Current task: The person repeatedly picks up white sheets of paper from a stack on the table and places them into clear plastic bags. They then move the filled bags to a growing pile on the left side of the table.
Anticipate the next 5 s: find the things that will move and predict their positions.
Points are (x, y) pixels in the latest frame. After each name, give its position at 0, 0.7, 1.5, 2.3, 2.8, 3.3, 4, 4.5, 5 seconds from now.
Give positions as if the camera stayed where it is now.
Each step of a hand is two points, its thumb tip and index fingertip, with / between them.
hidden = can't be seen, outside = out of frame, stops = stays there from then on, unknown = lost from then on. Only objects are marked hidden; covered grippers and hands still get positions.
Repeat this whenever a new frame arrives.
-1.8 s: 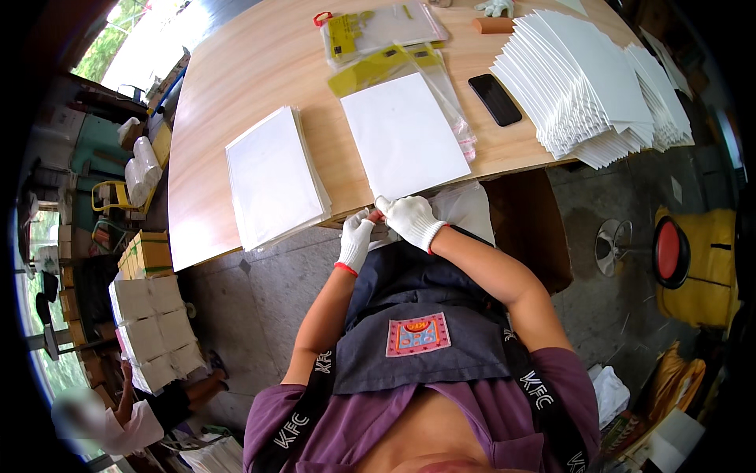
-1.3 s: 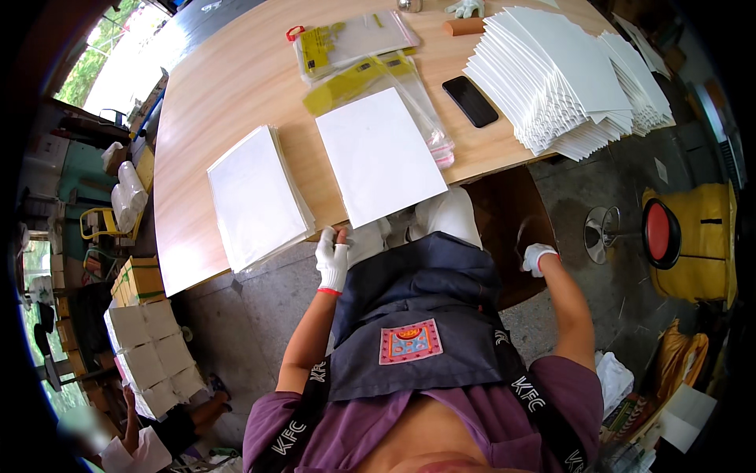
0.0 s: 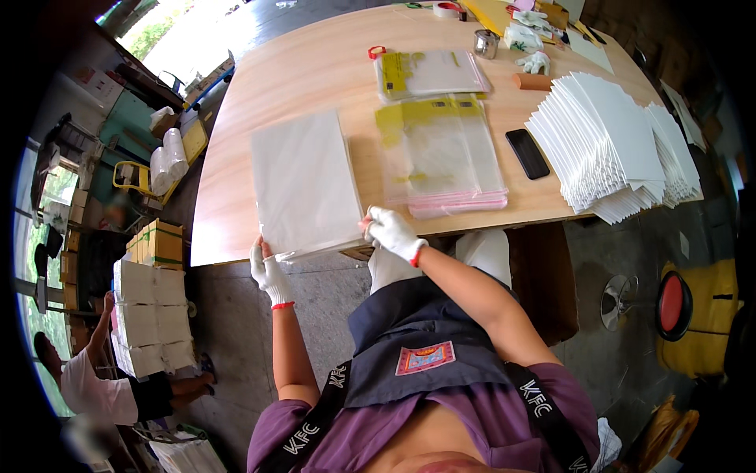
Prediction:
white paper sheet: (617, 125) (623, 131) (628, 162) (494, 226) (485, 229) (460, 201) (443, 181) (442, 188) (431, 196)
clear plastic bag with yellow header: (439, 151) (439, 151) (444, 150) (434, 146) (425, 153) (446, 174) (442, 176) (441, 183) (430, 190)
left hand: (267, 246)/(267, 235) (288, 247)/(273, 232) (430, 199)/(434, 186) (406, 185)/(413, 178) (431, 202)/(415, 182) (464, 252)/(465, 248) (420, 251)/(424, 257) (403, 258)/(402, 250) (400, 247)/(396, 246)
right hand: (365, 225)/(370, 229) (631, 187)/(624, 183) (638, 216)/(638, 209) (535, 268)/(531, 259) (523, 277)/(518, 266) (488, 255)/(481, 248) (433, 255)/(436, 250) (536, 303)/(545, 303) (483, 232)/(493, 235)

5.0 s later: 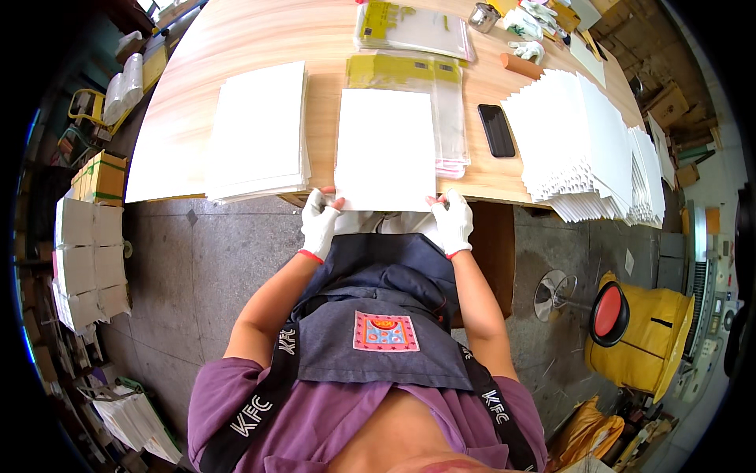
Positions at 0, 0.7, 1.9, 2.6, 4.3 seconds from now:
white paper sheet: (386, 150) (251, 119) (256, 130) stops
clear plastic bag with yellow header: (386, 144) (251, 119) (256, 130) stops
white paper sheet: hidden (598, 129) (609, 151) (591, 164) (413, 167)
clear plastic bag with yellow header: hidden (404, 111) (404, 111) (405, 110) (405, 140)
left hand: (343, 199)/(339, 196) (201, 178)/(202, 168) (336, 177)/(343, 163) (376, 154)/(383, 145) (410, 218)/(410, 210)
right hand: (434, 199)/(443, 204) (312, 166)/(317, 173) (600, 188)/(606, 186) (601, 219)/(598, 209) (436, 227)/(427, 219)

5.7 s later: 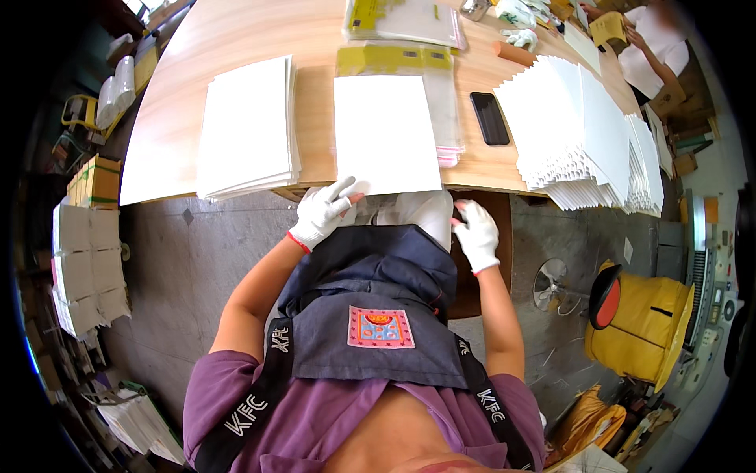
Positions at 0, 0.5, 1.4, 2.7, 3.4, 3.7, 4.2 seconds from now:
white paper sheet: (385, 134) (376, 142) (248, 125) stops
clear plastic bag with yellow header: (385, 128) (375, 136) (248, 125) stops
white paper sheet: hidden hidden (602, 124) (609, 154) (435, 218) (440, 187) (440, 193)
left hand: (344, 205)/(348, 198) (330, 191)/(329, 189) (196, 202)/(183, 188) (378, 157)/(381, 139) (364, 130)/(372, 123) (353, 127)/(364, 121) (352, 147)/(369, 135)
right hand: (454, 222)/(461, 215) (439, 187)/(436, 197) (389, 150)/(379, 156) (608, 203)/(594, 201) (495, 237)/(481, 220) (475, 238)/(470, 228) (474, 239)/(468, 233)

